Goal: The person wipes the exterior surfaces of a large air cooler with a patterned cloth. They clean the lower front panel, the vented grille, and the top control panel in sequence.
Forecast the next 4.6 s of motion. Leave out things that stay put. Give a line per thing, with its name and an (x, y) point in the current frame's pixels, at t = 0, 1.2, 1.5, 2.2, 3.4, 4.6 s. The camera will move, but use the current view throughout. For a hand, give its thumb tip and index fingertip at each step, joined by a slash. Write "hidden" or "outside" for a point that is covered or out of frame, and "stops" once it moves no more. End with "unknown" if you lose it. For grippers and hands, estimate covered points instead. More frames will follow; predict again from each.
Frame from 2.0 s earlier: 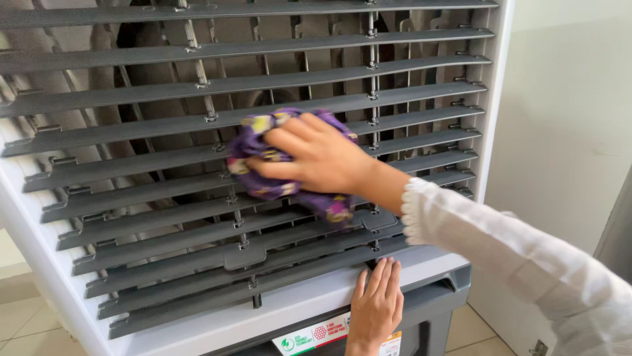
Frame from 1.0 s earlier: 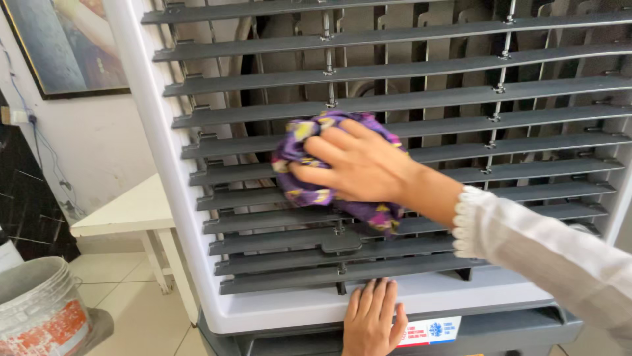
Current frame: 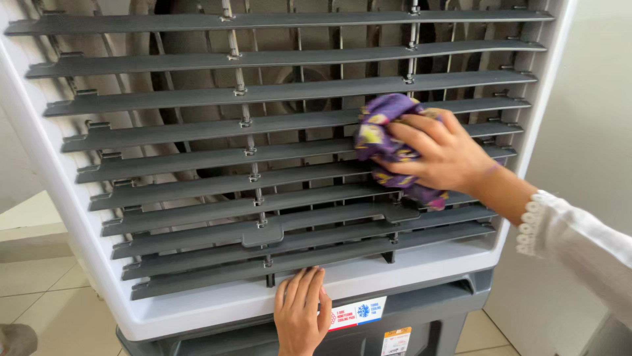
purple floral cloth: (397, 146) (290, 172) (488, 166) (539, 187) outside outside
left hand: (320, 287)/(318, 270) (318, 283)/(318, 267) (316, 280)/(315, 265) (319, 276)/(320, 257) outside outside
right hand: (406, 167)/(382, 163) (309, 196)/(285, 191) (484, 184)/(457, 161) (546, 144)/(544, 130) outside outside

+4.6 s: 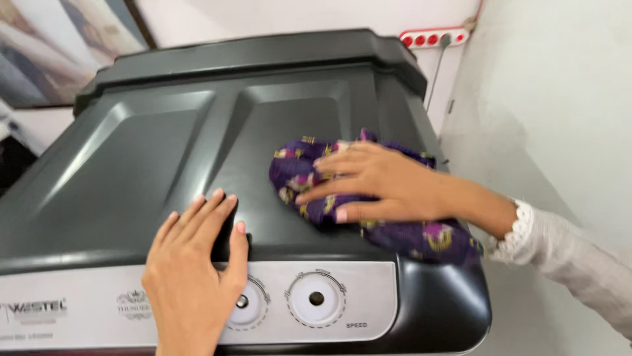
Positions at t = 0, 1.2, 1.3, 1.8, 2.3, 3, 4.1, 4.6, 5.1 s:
purple floral cloth: (360, 198) (387, 124) (392, 153) (393, 115) (374, 77) (220, 80) (402, 157) (393, 148) (393, 199)
left hand: (240, 226)/(231, 201) (317, 102)/(298, 107) (319, 100)/(301, 107) (335, 113)/(323, 115) (327, 119)/(319, 123) (331, 118)/(322, 124) (422, 171)/(411, 155) (418, 171)/(409, 161) (424, 164)/(413, 165)
right hand: (348, 221)/(318, 202) (376, 133)/(363, 114) (395, 176)/(373, 154) (394, 117)/(387, 105) (364, 98)/(367, 63) (206, 105)/(192, 81) (388, 163)/(377, 162) (385, 156)/(380, 159) (380, 200)/(371, 201)

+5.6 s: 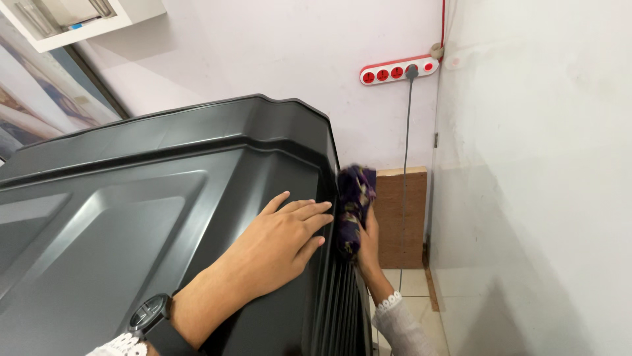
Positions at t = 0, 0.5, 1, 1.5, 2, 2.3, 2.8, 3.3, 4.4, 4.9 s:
purple floral cloth: (354, 208) (325, 304) (337, 190) (356, 303) (241, 183) (207, 207) (139, 220) (157, 166) (222, 147) (216, 146)
left hand: (320, 239)/(329, 215) (302, 207)/(309, 182) (312, 221)/(310, 204) (324, 186)/(329, 176) (172, 161)/(173, 157) (236, 228)/(148, 152) (145, 233)/(80, 202) (153, 178)/(135, 162) (209, 146)/(201, 145) unknown
right hand: (351, 215)/(355, 196) (312, 327)/(322, 296) (327, 203)/(333, 172) (348, 314)/(347, 280) (209, 175)/(195, 163) (186, 198)/(169, 159) (202, 132)/(187, 111) (204, 134)/(189, 116) (237, 145)/(221, 132) (256, 149)/(244, 140)

